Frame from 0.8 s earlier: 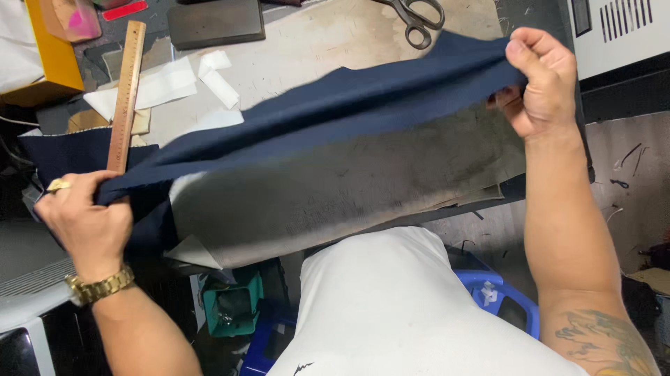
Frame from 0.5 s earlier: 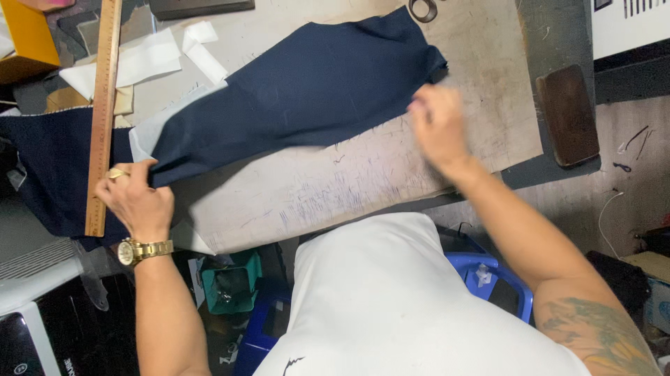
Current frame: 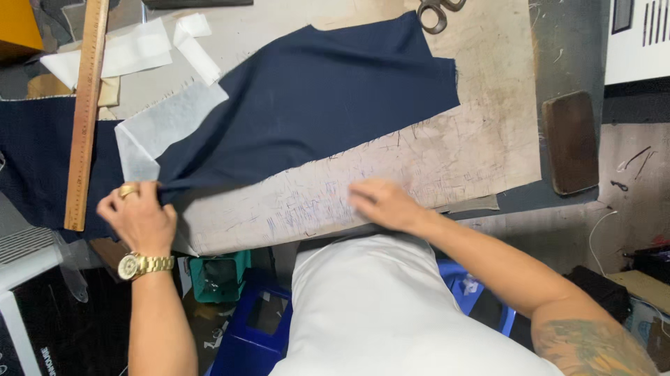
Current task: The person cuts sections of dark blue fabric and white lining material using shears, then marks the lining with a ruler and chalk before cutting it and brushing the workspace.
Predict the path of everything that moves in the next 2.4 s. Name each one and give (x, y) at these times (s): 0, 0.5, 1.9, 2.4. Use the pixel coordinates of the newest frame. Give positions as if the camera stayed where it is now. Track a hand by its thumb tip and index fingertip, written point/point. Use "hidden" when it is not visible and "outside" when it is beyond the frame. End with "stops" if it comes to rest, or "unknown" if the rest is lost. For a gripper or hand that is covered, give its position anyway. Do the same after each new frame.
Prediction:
dark blue fabric panel with white lining: (298, 104) (282, 152) (280, 178) (266, 175)
left hand: (161, 204)/(154, 187) (134, 247)/(130, 230) (182, 147)/(177, 139) (123, 48)/(126, 51)
right hand: (357, 193)/(359, 192) (421, 157)/(431, 141) (418, 117)/(421, 108) (358, 143)/(356, 136)

